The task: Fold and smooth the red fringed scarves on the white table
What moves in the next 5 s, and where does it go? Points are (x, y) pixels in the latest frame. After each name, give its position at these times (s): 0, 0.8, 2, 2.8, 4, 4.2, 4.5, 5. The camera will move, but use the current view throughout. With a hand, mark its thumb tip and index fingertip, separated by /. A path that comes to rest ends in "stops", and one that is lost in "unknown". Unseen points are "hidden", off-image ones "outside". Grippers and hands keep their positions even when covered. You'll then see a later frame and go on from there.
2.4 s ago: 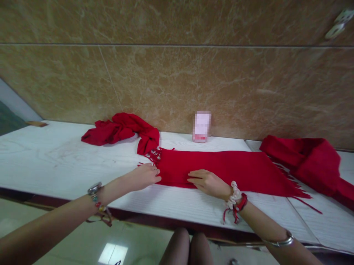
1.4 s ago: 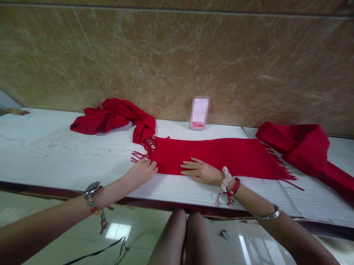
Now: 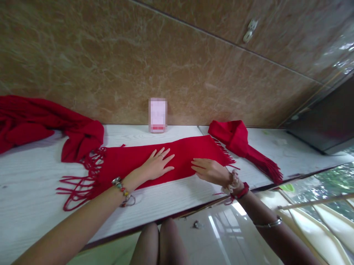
red fringed scarf: (158, 163) (157, 164) (159, 157) (160, 158) (175, 157) (178, 158) (176, 159) (173, 158)
left hand: (172, 166)/(173, 155) (173, 186)/(181, 177) (167, 171)/(169, 171) (137, 178)/(162, 176) (111, 151)/(116, 144) (103, 151)/(104, 151) (103, 154)/(107, 147) (95, 159)/(104, 156)
right hand: (195, 171)/(189, 169) (198, 174)/(194, 174) (189, 170)/(187, 171) (190, 174)/(186, 175) (145, 159)/(146, 146) (136, 162)/(136, 151) (138, 162)/(137, 151) unknown

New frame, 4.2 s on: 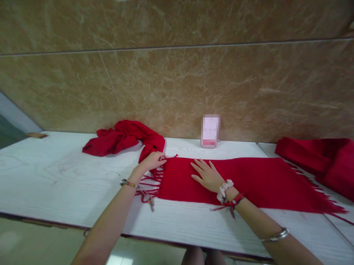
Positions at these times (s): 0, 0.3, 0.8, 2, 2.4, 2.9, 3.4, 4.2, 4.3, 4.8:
left hand: (165, 160)/(165, 160) (165, 162)/(168, 156) (161, 165)/(166, 164) (149, 170)/(153, 171) (156, 177)/(161, 178) (156, 180)/(161, 182) (154, 176)/(161, 179) (139, 174)/(143, 178) (127, 171)/(132, 174) (127, 180)/(130, 184)

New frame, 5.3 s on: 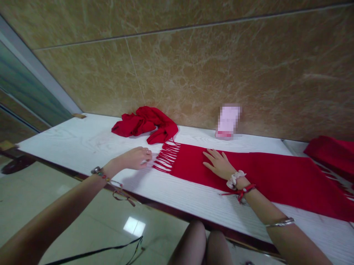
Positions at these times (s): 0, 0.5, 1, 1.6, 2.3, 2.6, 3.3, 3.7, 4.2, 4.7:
red fringed scarf: (248, 172) (245, 172) (248, 172) (246, 171) (235, 170) (225, 170) stops
left hand: (148, 163)/(150, 165) (185, 155)/(187, 147) (178, 146)/(181, 146) (171, 142)/(176, 139) (195, 152)/(198, 144) (196, 155)/(199, 148) (197, 158)/(201, 150) (197, 169)/(199, 157) (210, 153)/(212, 148) (222, 153)/(220, 153)

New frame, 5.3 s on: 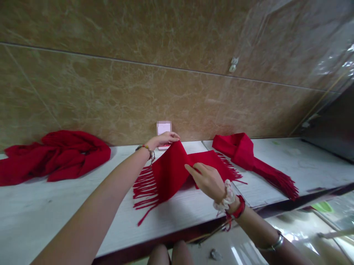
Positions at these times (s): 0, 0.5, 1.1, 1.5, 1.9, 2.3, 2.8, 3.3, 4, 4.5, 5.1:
red fringed scarf: (178, 168) (211, 172) (213, 170) (209, 170) (189, 176) (137, 188) (133, 189) (132, 190) (144, 188) (142, 189) (140, 185)
left hand: (181, 141)/(180, 141) (216, 154)/(216, 150) (210, 148)/(211, 149) (211, 157)/(208, 151) (194, 164)/(194, 156) (146, 173)/(153, 163) (152, 177)/(160, 181) (141, 176)/(146, 181) (119, 182)/(137, 182) (114, 181)/(126, 186) (32, 187)/(47, 189)
right hand: (192, 171)/(185, 166) (235, 178)/(225, 171) (235, 176)/(227, 169) (225, 162)/(222, 154) (202, 168)/(198, 158) (178, 173)/(176, 163) (164, 183)/(163, 172) (168, 183)/(168, 172) (203, 176)/(198, 167) (173, 181)/(171, 170) (193, 178)/(189, 168)

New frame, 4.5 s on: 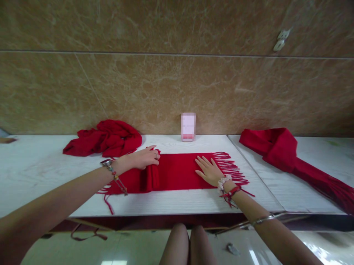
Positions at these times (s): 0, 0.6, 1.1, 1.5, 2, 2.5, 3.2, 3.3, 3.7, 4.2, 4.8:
red fringed scarf: (169, 172) (167, 169) (164, 173) (163, 172) (163, 174) (161, 173) (164, 173) (164, 173) (165, 172) (162, 173) (160, 181)
left hand: (146, 163)/(155, 168) (95, 159)/(103, 162) (126, 159)/(132, 152) (148, 167)/(151, 158) (162, 165)/(164, 157) (162, 165)/(164, 156) (160, 165)/(163, 156) (155, 162)/(157, 152) (142, 158)/(142, 157) (128, 158)/(133, 157) (111, 182)/(129, 180)
right hand: (195, 170)/(194, 160) (215, 170)/(212, 161) (211, 170)/(207, 160) (209, 163)/(207, 154) (201, 162)/(201, 154) (199, 169)/(198, 158) (220, 162)/(218, 153) (204, 161)/(201, 152) (198, 157)/(194, 154) (213, 154)/(210, 155) (231, 178)/(226, 181)

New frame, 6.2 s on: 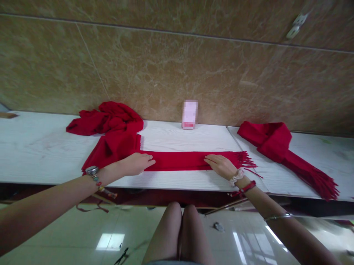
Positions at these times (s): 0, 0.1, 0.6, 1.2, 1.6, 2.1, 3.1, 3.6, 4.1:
red fringed scarf: (164, 160) (164, 160) (164, 162) (164, 163) (164, 162) (164, 162) (156, 161) stops
left hand: (143, 164)/(154, 163) (142, 164)/(153, 163) (138, 168)/(158, 167) (137, 165)/(156, 167) (136, 166)/(160, 167) (139, 167)/(159, 167) (182, 173)/(190, 165) stops
right hand: (211, 162)/(203, 161) (210, 163)/(202, 161) (211, 169)/(203, 167) (213, 171)/(203, 170) (215, 170)/(204, 169) (214, 169)/(204, 168) (250, 170)/(233, 162) (196, 163)/(192, 155) (249, 158)/(244, 151)

